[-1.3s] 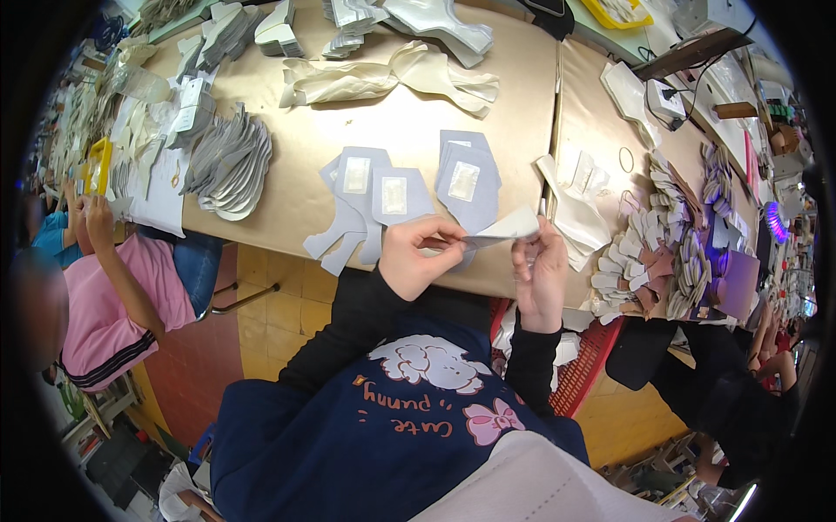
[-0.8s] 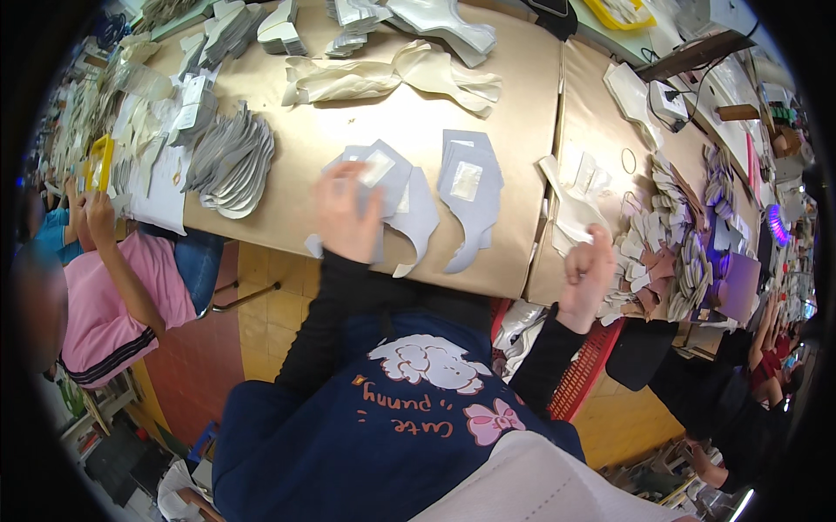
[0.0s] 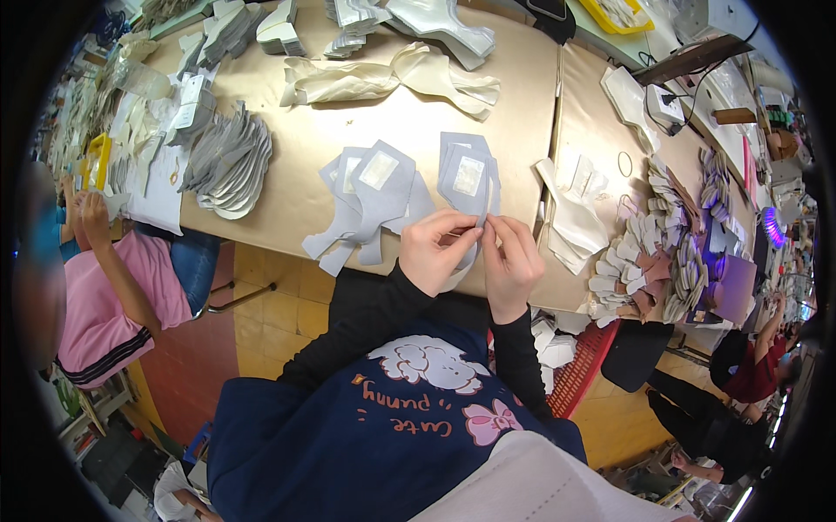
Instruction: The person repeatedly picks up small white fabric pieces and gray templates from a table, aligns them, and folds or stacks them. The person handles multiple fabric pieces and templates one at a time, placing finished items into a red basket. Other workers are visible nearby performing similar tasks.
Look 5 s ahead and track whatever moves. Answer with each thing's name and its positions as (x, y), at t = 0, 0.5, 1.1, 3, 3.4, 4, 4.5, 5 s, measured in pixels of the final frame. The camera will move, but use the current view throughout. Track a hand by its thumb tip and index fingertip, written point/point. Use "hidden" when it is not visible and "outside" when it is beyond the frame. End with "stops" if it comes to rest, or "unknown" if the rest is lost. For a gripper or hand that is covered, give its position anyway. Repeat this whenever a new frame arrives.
gray fabric piece with white patch: (485, 204) (463, 242) (397, 182) stops
gray fabric piece with white patch: (465, 181) (465, 181) (465, 181) (477, 208) (488, 231) (362, 181) stops
gray fabric piece with white patch: hidden hidden hidden (465, 186) (465, 186) (465, 186) (475, 190) (486, 205)
clear backing film scraps: hidden (559, 240) hidden hidden hidden (577, 256) (509, 268) hidden
left hand: (476, 233)/(477, 222) (427, 238)/(429, 223) (459, 204)/(442, 177) (462, 246)/(454, 243) (471, 258)/(462, 253) (362, 187)/(347, 158) (463, 213)/(452, 173) (466, 222)/(462, 215)
right hand: (490, 226)/(493, 216) (581, 232)/(568, 235) (556, 226)/(554, 233) (473, 241)/(476, 233) (504, 236)/(503, 237) (597, 251)/(584, 236) (518, 235)/(514, 219) (481, 230)/(482, 217)

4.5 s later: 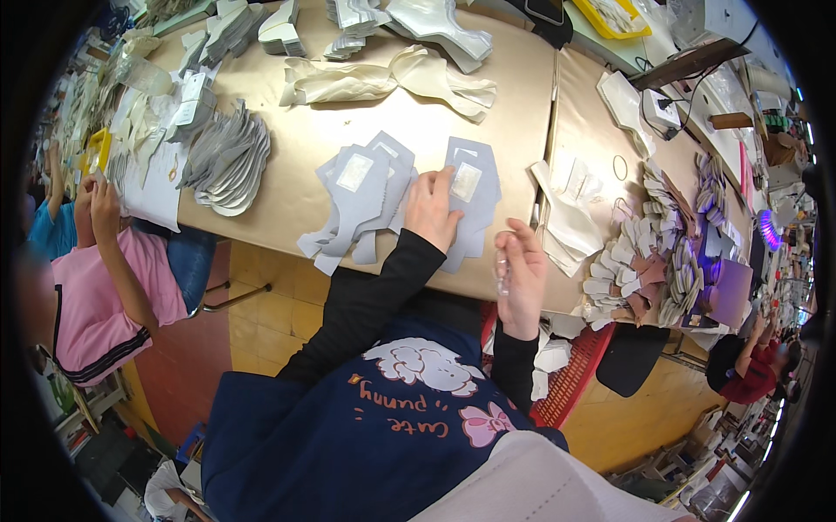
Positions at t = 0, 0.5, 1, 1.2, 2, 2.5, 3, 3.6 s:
gray fabric piece with white patch: (470, 191) (480, 205) (467, 233) (476, 240) (390, 177) stops
gray fabric piece with white patch: hidden (469, 176) (469, 176) (469, 176) (475, 177) (512, 213) (494, 213) (466, 237)
clear backing film scraps: (503, 269) hidden hidden hidden (516, 288) hidden hidden hidden
left hand: (458, 215)/(448, 174) (461, 222)/(457, 216) (455, 242)/(456, 233) (452, 249)/(452, 243) (466, 199)/(466, 157) (486, 237)/(490, 220) (478, 250)/(484, 234) (408, 237)/(409, 225)
right hand: (512, 236)/(509, 221) (475, 231)/(477, 217) (472, 236)/(476, 230) (499, 234)/(494, 240) (519, 256)/(533, 260) (505, 236)/(508, 219) (494, 240)/(498, 231) (568, 257)/(558, 263)

